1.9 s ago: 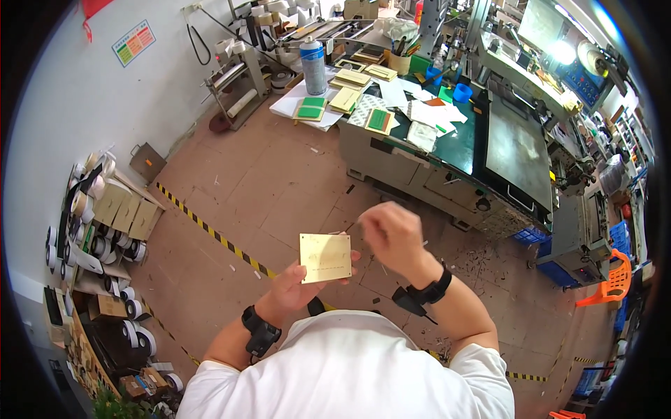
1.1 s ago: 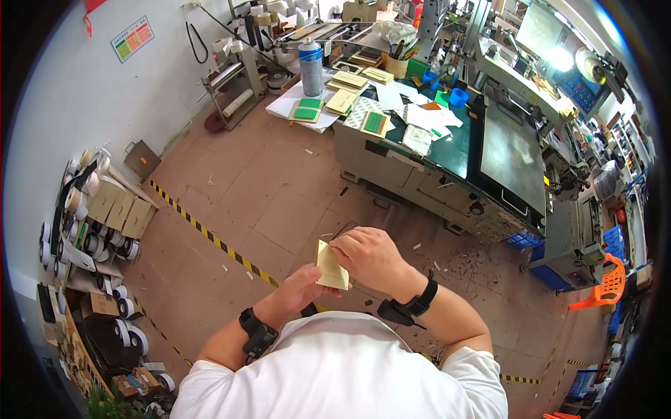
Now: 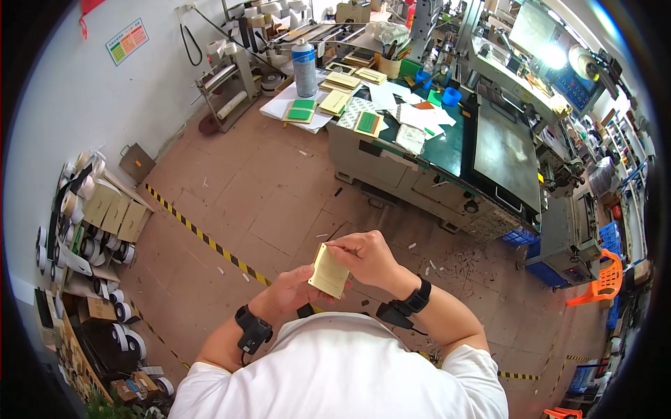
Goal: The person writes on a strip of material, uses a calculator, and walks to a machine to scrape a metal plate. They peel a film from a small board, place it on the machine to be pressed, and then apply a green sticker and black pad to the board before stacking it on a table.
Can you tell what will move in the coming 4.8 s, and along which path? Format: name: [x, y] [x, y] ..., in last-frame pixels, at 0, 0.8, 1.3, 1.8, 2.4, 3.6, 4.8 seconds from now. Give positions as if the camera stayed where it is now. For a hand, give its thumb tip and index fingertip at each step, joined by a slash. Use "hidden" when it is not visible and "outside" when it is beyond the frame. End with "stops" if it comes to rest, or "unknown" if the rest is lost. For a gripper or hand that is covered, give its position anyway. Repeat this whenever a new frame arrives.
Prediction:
pale wooden board with corner holes: [329, 271] [329, 271] [342, 267] [368, 272] [371, 259] [352, 252] [439, 364]
left hand: [311, 264]/[344, 266] [306, 259]/[345, 263] [326, 266]/[352, 267] [364, 272]/[378, 270] [354, 253]/[383, 252] [335, 245]/[369, 252] [432, 358]/[450, 358]
right hand: [333, 252]/[327, 245] [333, 249]/[327, 244] [344, 251]/[339, 245] [372, 253]/[368, 250] [403, 229]/[398, 228] [388, 243]/[387, 239] [473, 351]/[466, 350]

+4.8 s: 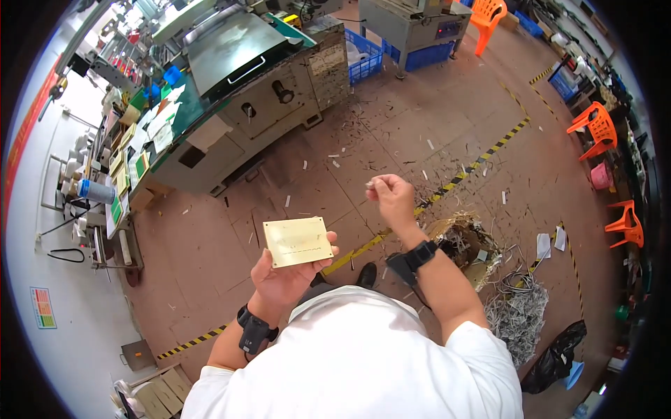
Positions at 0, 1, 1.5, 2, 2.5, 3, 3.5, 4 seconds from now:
pale wooden board with corner holes: [298, 241] [317, 249] [328, 249] [330, 250] [331, 251] [330, 251] [329, 248] [314, 239]
left hand: [267, 248]/[313, 221] [282, 243]/[334, 233] [294, 240]/[343, 234] unknown
right hand: [376, 179]/[369, 186] [477, 271]/[477, 277] [481, 276]/[483, 279] [476, 274]/[472, 277] [476, 272]/[471, 276] [483, 273]/[476, 280] [476, 276]/[474, 284] [395, 231]/[393, 226]

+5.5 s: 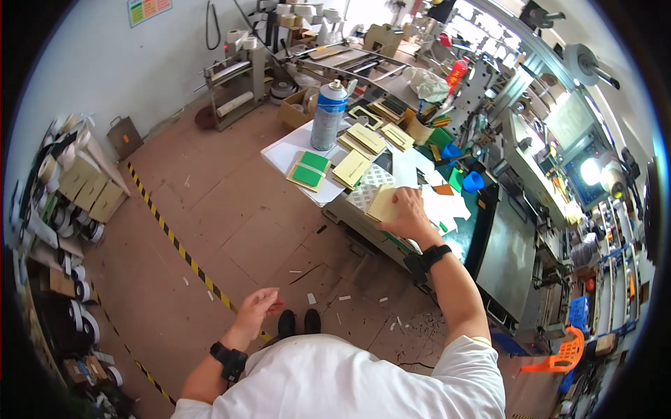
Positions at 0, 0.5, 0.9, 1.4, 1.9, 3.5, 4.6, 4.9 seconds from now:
pale wooden board with corner holes: [385, 203] [227, 287] [136, 319] [94, 344] [61, 331] [49, 303] [65, 293] [65, 291]
left hand: [269, 293]/[276, 290] [210, 281]/[228, 270] [131, 317]/[136, 314] [92, 347]/[94, 344] [58, 333]/[60, 335] unknown
right hand: [381, 227]/[393, 201] [243, 315]/[220, 280] [145, 329]/[132, 305] [101, 341]/[89, 332] [62, 324]/[62, 321] [52, 304]/[53, 302] [67, 297]/[71, 298] [67, 295]/[70, 295]

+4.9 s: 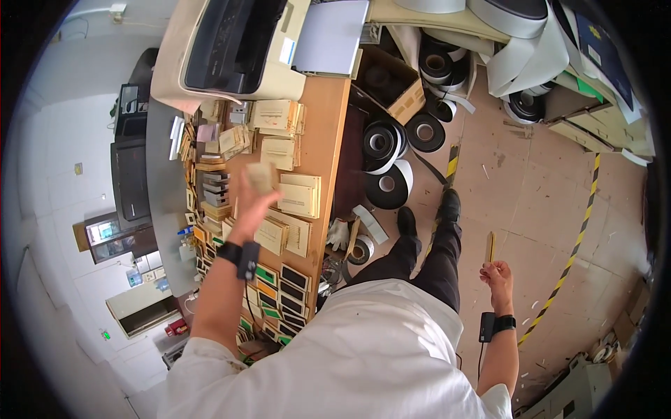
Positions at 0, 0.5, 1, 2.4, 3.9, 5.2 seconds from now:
pale wooden board with corner holes: [490, 249] [487, 244] [492, 254] [303, 187] [244, 219] hidden
small wooden die board: [260, 177] hidden hidden [211, 235] [211, 235] hidden
bunch of slotted wooden die boards: hidden hidden hidden [232, 266] [231, 266] outside
left hand: [284, 191]/[245, 165] [300, 170]/[263, 155] [289, 161]/[260, 143] [237, 274]/[241, 253] [230, 274]/[249, 240] outside
right hand: [488, 263]/[490, 265] [486, 259]/[489, 261] [489, 270]/[492, 271] [321, 206]/[308, 175] [271, 263]/[238, 219] outside/[508, 413]

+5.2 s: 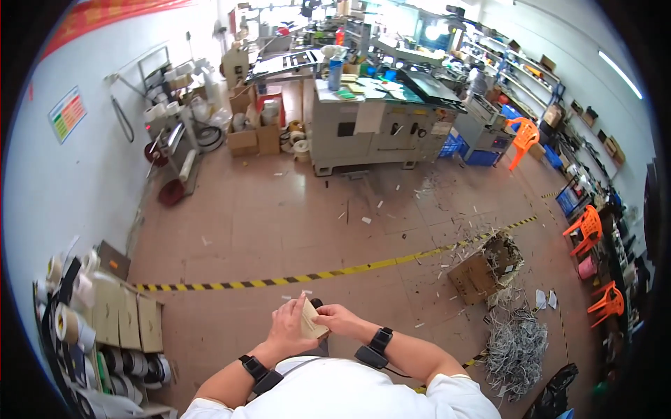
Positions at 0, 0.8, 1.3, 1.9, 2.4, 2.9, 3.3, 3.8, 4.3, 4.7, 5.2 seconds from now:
bunch of slotted wooden die boards: [310, 318] [388, 153] [373, 92] stops
wide wooden board with black pad: hidden hidden hidden [332, 72] [329, 74] [330, 80] [330, 77] [314, 60] [290, 83] [294, 83] [307, 79]
narrow board with black pad: hidden hidden hidden hidden [331, 75] [331, 81] [332, 78] [316, 60] [291, 83] [296, 83] [310, 80]
plain rectangular wooden die board: hidden hidden hidden hidden hidden [331, 72] [331, 72] [330, 74] [328, 75] [329, 68] [412, 76]
left hand: [320, 338]/[302, 294] [349, 179]/[340, 174] [311, 137]/[307, 141] [295, 87]/[297, 88] [287, 102]/[289, 105] [309, 74]/[310, 76] [320, 71]/[321, 73] [312, 57]/[311, 59] [288, 80]/[286, 83] [293, 81]/[290, 83] [307, 79]/[303, 80]
right hand: [312, 320]/[308, 318] [390, 160]/[388, 160] [374, 96]/[374, 98] [339, 75]/[338, 70] [336, 78]/[335, 75] [337, 84]/[330, 79] [337, 82]/[331, 76] [323, 62]/[315, 55] [335, 81]/[334, 75] [335, 74]/[334, 67] [416, 83]/[419, 80]

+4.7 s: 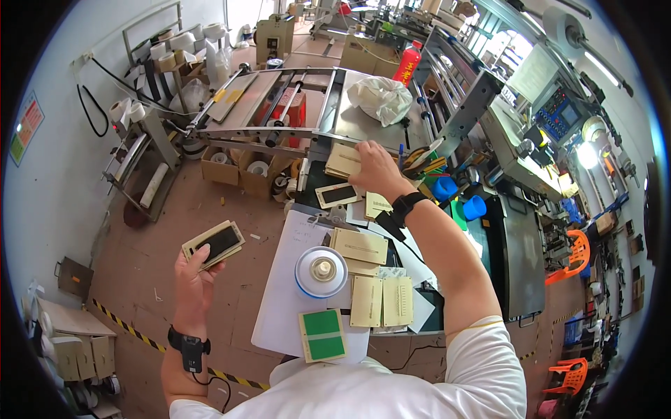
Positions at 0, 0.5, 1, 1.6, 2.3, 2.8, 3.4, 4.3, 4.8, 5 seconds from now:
wide wooden board with black pad: [213, 245] [256, 223] [251, 214] [246, 200] [243, 203] [269, 225] [262, 227] [251, 235] [247, 250] [248, 252]
narrow board with black pad: [217, 244] [265, 226] [267, 223] [267, 206] [344, 183] [351, 191] [346, 193] [345, 187] stops
plain rectangular wooden die board: [345, 161] [510, 244] [529, 252] [523, 281] stops
left hand: [205, 247]/[207, 238] [255, 227]/[250, 218] [256, 223]/[247, 209] [258, 219]/[241, 195] [208, 209]/[230, 196] [233, 196]/[264, 204] [234, 195]/[262, 207] [227, 208]/[249, 219] [222, 228]/[245, 236] [217, 232]/[243, 239]
right hand: [356, 177]/[361, 153] [508, 258]/[516, 249] [524, 261]/[535, 254] [325, 212]/[320, 203] [371, 184]/[363, 191] [375, 190]/[371, 198] [369, 194]/[365, 199] [369, 188]/[364, 195] [350, 199]/[341, 185] [346, 201]/[335, 181]

